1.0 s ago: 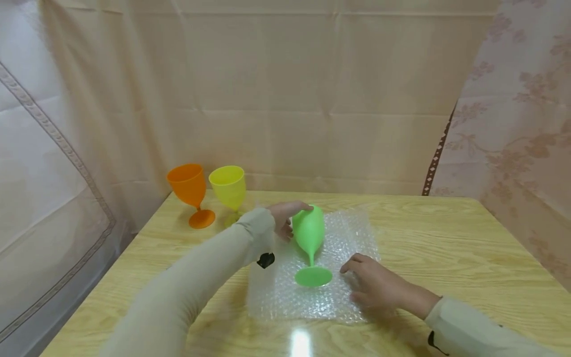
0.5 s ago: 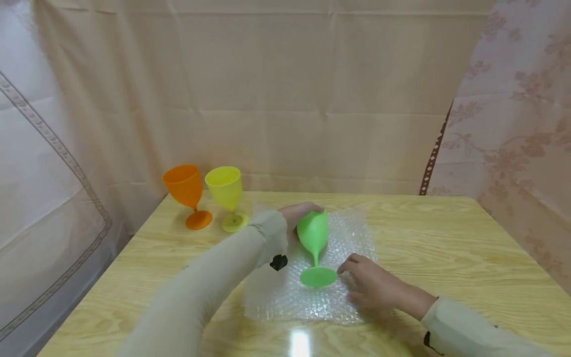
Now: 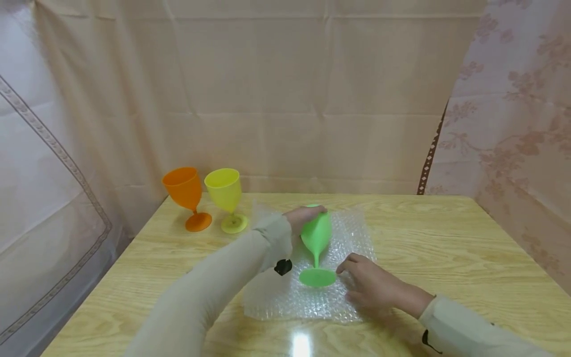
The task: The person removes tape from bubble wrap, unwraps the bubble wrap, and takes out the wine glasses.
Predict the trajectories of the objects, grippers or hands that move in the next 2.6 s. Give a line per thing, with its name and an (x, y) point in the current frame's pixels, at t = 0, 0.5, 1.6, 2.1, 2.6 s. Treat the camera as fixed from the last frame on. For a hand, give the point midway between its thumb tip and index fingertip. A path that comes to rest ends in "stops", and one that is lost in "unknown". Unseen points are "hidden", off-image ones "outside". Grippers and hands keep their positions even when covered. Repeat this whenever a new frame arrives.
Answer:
green plastic wine glass: (316, 240) (316, 240) (304, 232) (224, 207) hidden
left hand: (325, 216) (326, 214) (304, 206) (219, 188) unknown

